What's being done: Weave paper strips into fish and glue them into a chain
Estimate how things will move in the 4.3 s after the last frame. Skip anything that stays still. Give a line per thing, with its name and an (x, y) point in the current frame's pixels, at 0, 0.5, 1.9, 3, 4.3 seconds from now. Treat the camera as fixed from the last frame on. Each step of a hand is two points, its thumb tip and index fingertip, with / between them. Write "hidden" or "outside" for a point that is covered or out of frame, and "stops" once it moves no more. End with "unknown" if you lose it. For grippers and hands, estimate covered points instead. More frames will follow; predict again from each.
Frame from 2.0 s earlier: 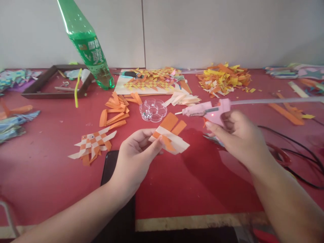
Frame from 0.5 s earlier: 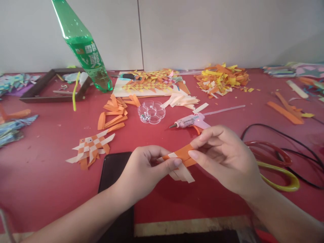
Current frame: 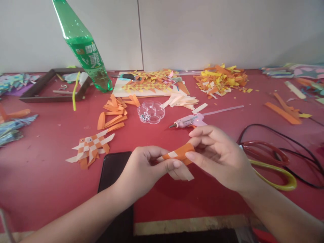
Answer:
orange and cream partly woven paper piece: (180, 159) (170, 146) (163, 136) (165, 137) (169, 143)
pink hot glue gun: (192, 122) (195, 122) (204, 113) stops
scissors with red and yellow handles: (256, 161) (256, 161) (256, 161) (219, 180) hidden
left hand: (185, 161)/(186, 169) (162, 135)/(169, 146) (158, 138)/(157, 140) (161, 136)/(160, 141) (169, 143)/(167, 148)
right hand: (186, 152)/(189, 138) (200, 127)/(203, 123) (229, 129)/(218, 122) (222, 187)/(219, 174) unknown

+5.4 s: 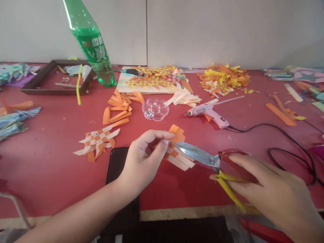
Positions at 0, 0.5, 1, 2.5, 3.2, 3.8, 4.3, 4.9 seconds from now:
orange and cream partly woven paper piece: (176, 148) (181, 149) (179, 143) (180, 154) stops
scissors with red and yellow handles: (218, 165) (222, 165) (226, 158) (242, 154) stops
left hand: (168, 139)/(173, 138) (178, 148)/(178, 135) (173, 143)/(170, 128) (180, 155)/(179, 145) (181, 150)/(176, 137) (180, 149)/(173, 138) stops
right hand: (230, 172)/(228, 161) (231, 173)/(233, 161) (226, 163)/(237, 152) (186, 152)/(185, 157) (187, 153)/(188, 145) (187, 153)/(185, 148) (184, 154)/(179, 154) (186, 153)/(182, 151)

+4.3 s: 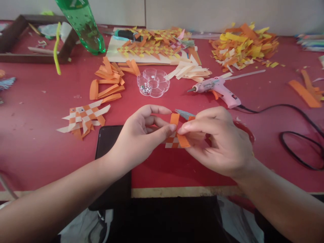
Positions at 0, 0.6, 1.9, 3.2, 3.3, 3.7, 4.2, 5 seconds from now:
orange and cream partly woven paper piece: (179, 134) (179, 132) (179, 132) (184, 136) (185, 133) (189, 115) (184, 118) (192, 115)
black smartphone: (112, 165) (112, 165) (112, 165) (112, 165) (112, 165) (112, 165) (118, 160) (114, 154)
left hand: (176, 124)/(169, 115) (177, 125)/(171, 115) (181, 133)/(170, 120) (182, 133)/(173, 108) (183, 131)/(174, 104) (125, 147)/(114, 123) (124, 167)/(102, 146) (104, 136)/(130, 132)
right hand: (184, 133)/(177, 133) (186, 132)/(181, 129) (192, 140)/(181, 133) (184, 137)/(189, 138) (185, 134)/(190, 137) (195, 111)/(197, 114) (191, 116)/(192, 118) (202, 111)/(198, 116)

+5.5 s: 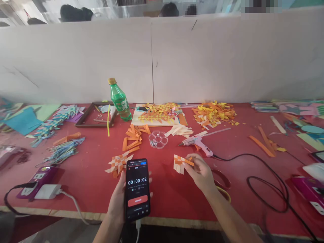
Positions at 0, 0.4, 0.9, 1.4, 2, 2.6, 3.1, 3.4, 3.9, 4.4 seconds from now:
orange and cream partly woven paper piece: (181, 163) (181, 164) (181, 164) (181, 164) (181, 164) (181, 164) (180, 164) (178, 172) (170, 184) (175, 193)
black smartphone: (138, 190) (138, 182) (137, 183) (137, 184) (137, 183) (135, 180) (143, 178) stops
left hand: (129, 173)/(144, 171) (129, 164)/(145, 163) (129, 164)/(144, 163) (129, 165)/(145, 163) (131, 165)/(147, 165) (130, 161)/(145, 162) (138, 160)/(138, 155) (146, 169)/(137, 156) (170, 181)/(165, 172) (174, 189)/(171, 183)
right hand: (185, 162)/(185, 163) (185, 162)/(186, 163) (185, 162)/(186, 164) (185, 162)/(186, 164) (185, 162)/(186, 164) (185, 162)/(185, 164) (184, 162)/(185, 164) (181, 169)/(182, 171) (172, 182)/(173, 184) (176, 190)/(178, 192)

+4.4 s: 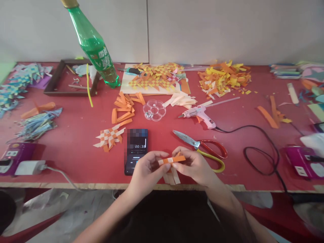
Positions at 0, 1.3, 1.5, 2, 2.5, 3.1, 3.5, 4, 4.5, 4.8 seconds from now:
left hand: (170, 163)/(167, 156) (139, 175)/(142, 170) (171, 167)/(167, 154) (171, 163)/(167, 160) (169, 160)/(165, 157) (127, 150)/(130, 141) (127, 151)/(130, 143) (125, 152)/(126, 146) (124, 153)/(124, 148) (132, 161)/(138, 156)
right hand: (173, 164)/(175, 165) (174, 158)/(176, 160) (174, 162)/(178, 166) (174, 161)/(177, 166) (173, 158)/(173, 160) (175, 153)/(175, 153) stops

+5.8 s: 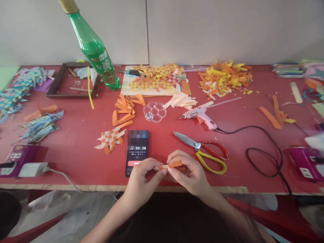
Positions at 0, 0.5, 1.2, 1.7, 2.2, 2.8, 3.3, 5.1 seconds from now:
orange and cream partly woven paper piece: (169, 167) (168, 166) (171, 166) (172, 165) (171, 164) (168, 167) (164, 164) (155, 146)
left hand: (165, 168)/(166, 173) (165, 169)/(165, 176) (165, 165)/(166, 169) (167, 166)/(167, 172) (166, 164)/(167, 171) (166, 169)/(163, 173) (160, 164)/(156, 174) (152, 144)/(149, 148)
right hand: (169, 167)/(170, 172) (169, 166)/(169, 171) (170, 165)/(170, 169) (172, 167)/(175, 171) (172, 164)/(174, 168) (171, 164)/(172, 165) (171, 168)/(168, 164) unknown

